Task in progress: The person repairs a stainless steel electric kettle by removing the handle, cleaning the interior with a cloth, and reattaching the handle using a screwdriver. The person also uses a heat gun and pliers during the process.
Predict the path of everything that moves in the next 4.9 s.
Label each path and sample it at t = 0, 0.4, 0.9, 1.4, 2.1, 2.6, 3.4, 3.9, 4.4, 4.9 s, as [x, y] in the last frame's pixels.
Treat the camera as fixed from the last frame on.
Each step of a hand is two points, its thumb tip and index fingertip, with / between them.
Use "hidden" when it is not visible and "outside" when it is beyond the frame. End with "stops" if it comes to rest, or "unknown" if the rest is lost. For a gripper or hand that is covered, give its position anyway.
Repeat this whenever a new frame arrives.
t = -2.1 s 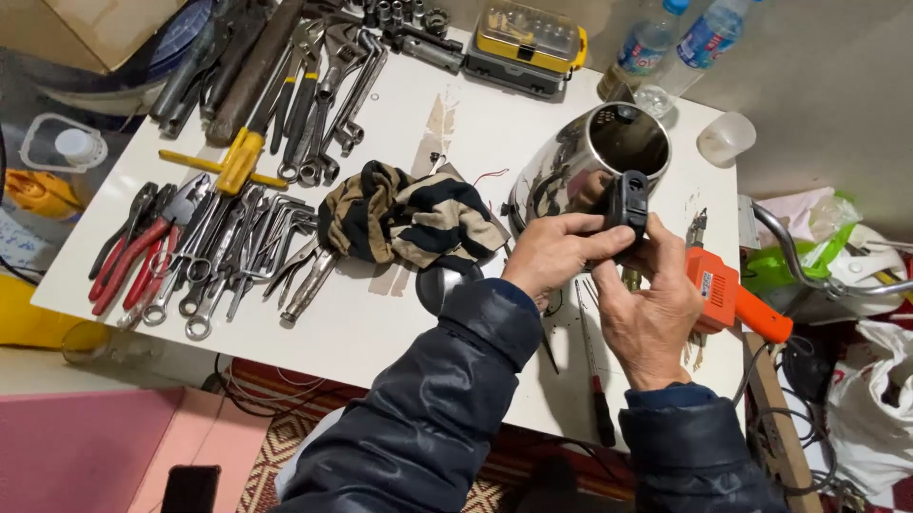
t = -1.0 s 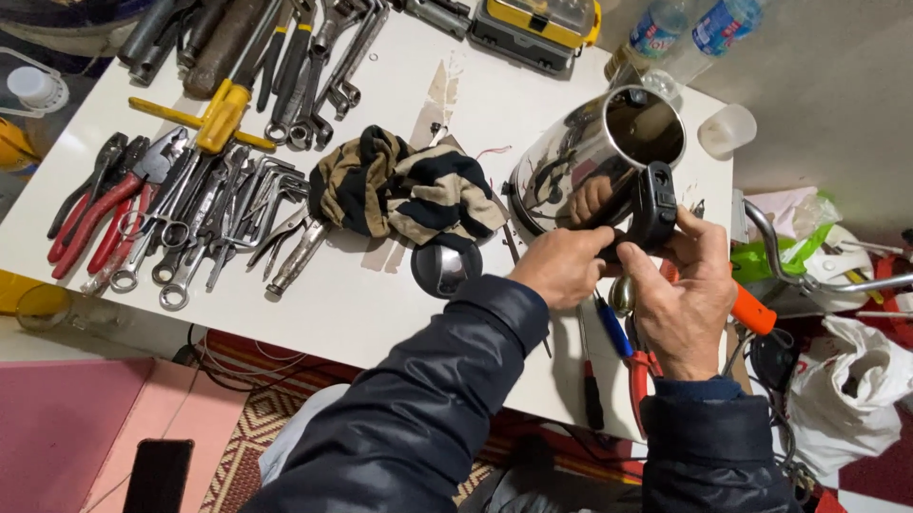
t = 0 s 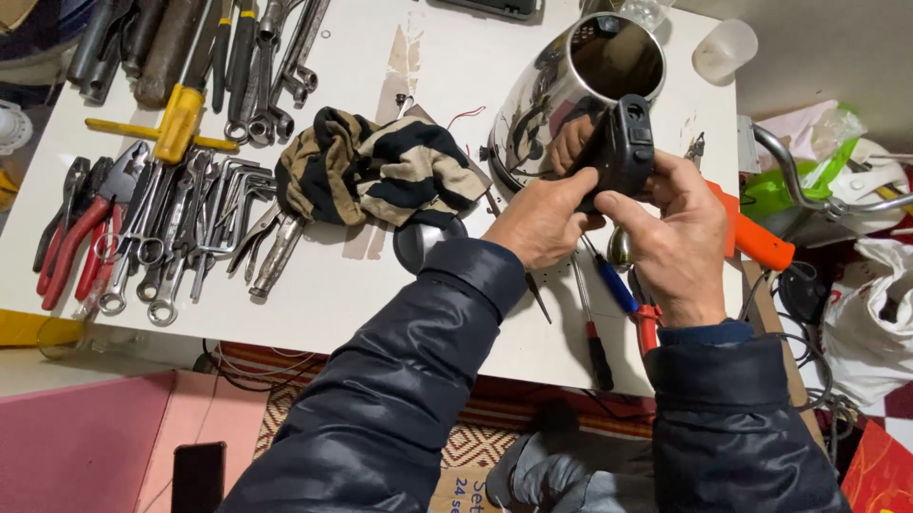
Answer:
stainless steel electric kettle: [578, 111] [585, 89] [597, 79] [465, 67] [508, 161] [527, 172] [568, 174] [595, 198] [563, 203] [567, 209]
left hand: [590, 216]/[603, 186] [608, 172]/[610, 132] [609, 97]/[610, 52] [395, 37]/outside [408, 158]/[454, 67] [439, 165]/[487, 99] [593, 302]/[621, 204] [607, 330]/[640, 250] [639, 324]/[623, 303] [642, 321]/[620, 314]
right hand: [604, 197]/[639, 144] [593, 195]/[626, 139] [595, 192]/[659, 131] [630, 195]/[625, 186] [599, 219]/[533, 171] [585, 224]/[568, 204] [772, 184]/[633, 173] [702, 225]/[632, 233] [638, 263]/[620, 238] [675, 230]/[615, 237]

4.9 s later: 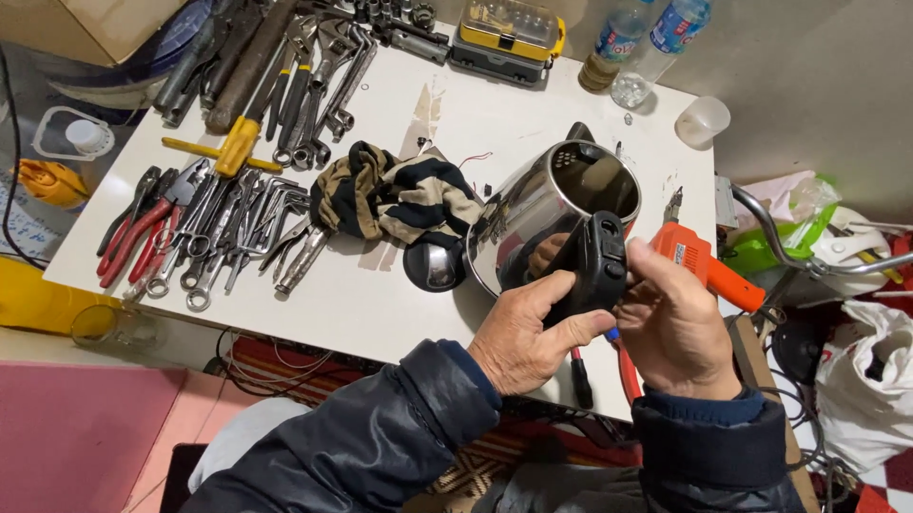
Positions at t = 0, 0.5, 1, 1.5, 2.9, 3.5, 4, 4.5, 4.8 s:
stainless steel electric kettle: [553, 228] [555, 240] [546, 243] [536, 252] [538, 252] [537, 247] [512, 172] [380, 143] [320, 139]
thin metal file: [557, 324] [557, 324] [557, 324] [557, 324] [557, 324] [557, 324] [557, 324] [530, 247] [512, 242]
left hand: [608, 316]/[592, 313] [623, 328]/[603, 319] [616, 324]/[592, 320] [589, 344]/[575, 335] [597, 332]/[582, 335] [591, 318]/[587, 326] [451, 193]/[493, 200] [272, 149]/[343, 148] [202, 143]/[290, 143]
right hand: [643, 252]/[595, 257] [624, 260]/[606, 274] [623, 251]/[598, 275] [596, 260]/[586, 276] [592, 285]/[588, 296] [602, 280]/[574, 277] [546, 320]/[560, 305] [545, 282]/[562, 299] [473, 289]/[495, 270]

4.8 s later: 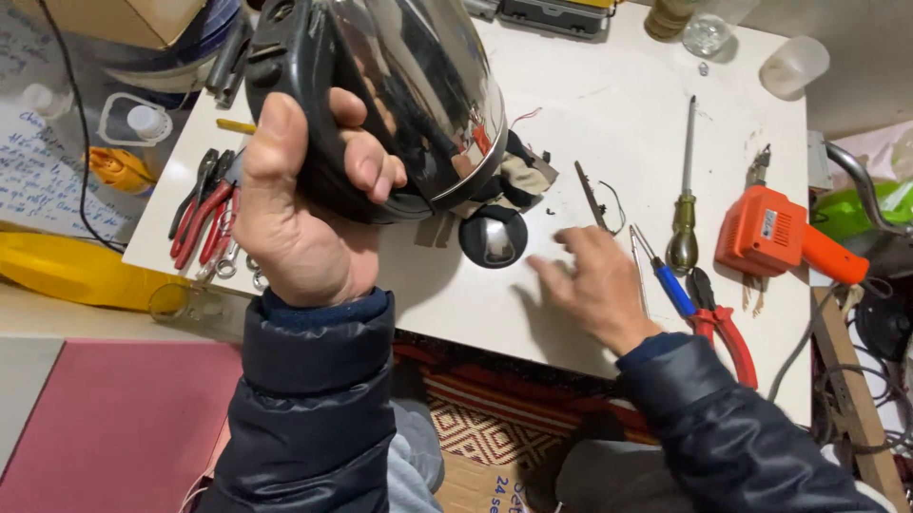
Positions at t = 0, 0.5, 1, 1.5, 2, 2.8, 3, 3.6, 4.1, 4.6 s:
stainless steel electric kettle: [392, 103] [282, 104] [286, 86] [318, 77] [339, 64] [519, 118] [517, 129] [418, 137] [367, 105] [335, 94]
black and beige striped cloth: [514, 177] [514, 177] [475, 170] [456, 197] [441, 185] [408, 160] stops
round black kettle lid: [494, 237] [464, 239] [436, 253] stops
thin metal file: [591, 200] [591, 200] [591, 200] [591, 200] [570, 183] hidden hidden hidden hidden hidden
brown rectangular bar with two holes: hidden [507, 151] [507, 151] [507, 151] [507, 151] [507, 151] [507, 151] [507, 151] [507, 151] [552, 93]
left hand: [275, 112]/[358, 110] [185, 110]/[287, 110] [189, 108]/[285, 102] [212, 110]/[300, 108] [254, 109]/[339, 113] [404, 148]/[473, 173] [407, 166]/[468, 176] [289, 203]/[361, 208] [162, 160]/[252, 180] [135, 155]/[234, 174]
right hand: [531, 263]/[554, 242] [448, 257]/[475, 210] [439, 197]/[483, 150] [444, 206]/[456, 161] [557, 196]/[558, 187] [577, 256]/[605, 256] [580, 245]/[584, 244] [549, 167]/[540, 155] [553, 140]/[553, 134] [564, 133]/[563, 116]

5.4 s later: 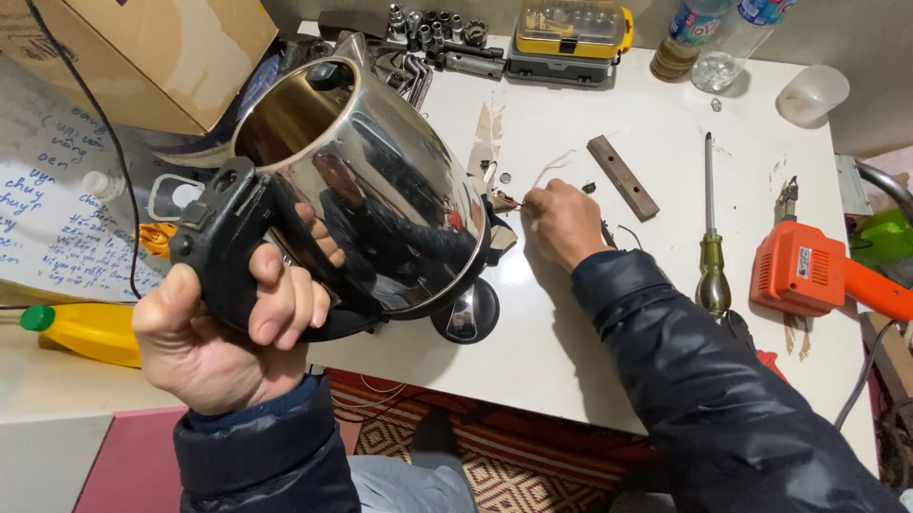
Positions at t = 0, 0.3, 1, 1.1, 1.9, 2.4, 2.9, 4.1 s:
stainless steel electric kettle: [359, 192] [367, 190] [550, 252] [550, 249] [575, 291] [574, 297] [562, 274] [352, 218]
thin red wire: [542, 178] [554, 178] hidden hidden [590, 171] stops
left hand: [185, 281]/[273, 278] [202, 280]/[285, 278] [523, 320]/[549, 327] [545, 319]/[565, 338] [621, 405]/[619, 390] [638, 409]/[637, 395] [574, 302]/[599, 294] [249, 225]/[299, 196]
right hand: [530, 203]/[526, 203] [564, 190]/[567, 195] [624, 271]/[610, 236] [626, 271]/[608, 240] [649, 296]/[626, 279] [652, 291]/[630, 274] [653, 295]/[643, 268] [579, 225]/[578, 219]

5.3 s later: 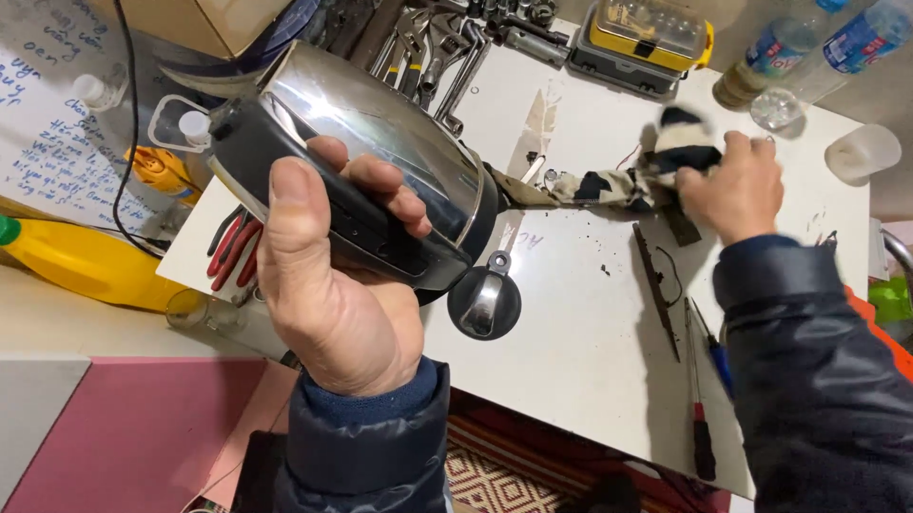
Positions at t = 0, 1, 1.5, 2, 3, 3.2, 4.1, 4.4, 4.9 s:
stainless steel electric kettle: [368, 174] [406, 192] [433, 221] [456, 233] [459, 256] stops
small metal screw: hidden [539, 172] [599, 190] [625, 211] [534, 282] [522, 267] [536, 271] [533, 274] [549, 278]
left hand: [294, 179]/[347, 151] [348, 173]/[394, 152] [374, 181]/[423, 161] [397, 181]/[443, 157] [448, 180]/[498, 184] [462, 182]/[501, 184] [488, 189]/[521, 185] [491, 185]/[521, 186] [518, 194]/[539, 191]
right hand: [686, 171]/[726, 146] [551, 180]/[547, 187] [601, 179]/[601, 184] [628, 216]/[630, 202] [536, 285]/[553, 264] [523, 268]/[542, 250] [535, 273]/[547, 267] [542, 263]/[556, 266] [567, 259]/[573, 270]

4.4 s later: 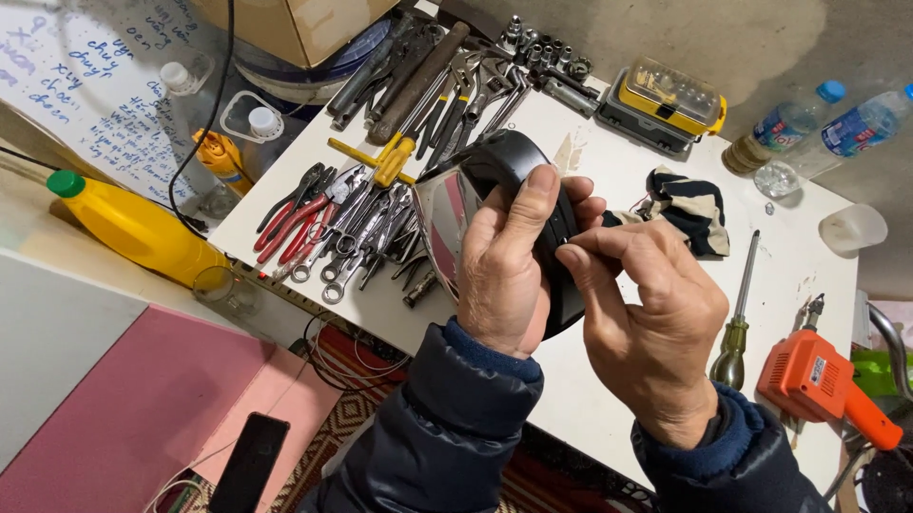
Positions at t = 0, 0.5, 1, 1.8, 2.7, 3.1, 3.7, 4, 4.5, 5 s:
stainless steel electric kettle: [502, 231] [500, 232] [501, 234] [508, 235] [545, 238] [583, 249] [613, 271] [608, 267] [603, 283] [604, 287]
small metal screw: [562, 245] [575, 250] [574, 251] [583, 253] [626, 274] [648, 285] stops
screwdriver with red and black handle: hidden hidden hidden hidden hidden [691, 433] [682, 435] [693, 424] [867, 408] [895, 480]
left hand: [539, 174]/[560, 180] [559, 183]/[573, 186] [566, 187]/[583, 191] [563, 184]/[580, 186] [583, 197]/[605, 213] [597, 199]/[601, 195] [626, 215]/[627, 213] [622, 214]/[623, 213] [639, 220]/[645, 220] [651, 230]/[665, 237]
right hand: [568, 242]/[580, 244] [588, 240]/[593, 248] [586, 239]/[597, 252] [595, 262]/[599, 255] [611, 266]/[621, 291] [769, 372]/[773, 378] [667, 449]/[690, 450] [686, 437]/[690, 437] [874, 430]/[884, 422] outside

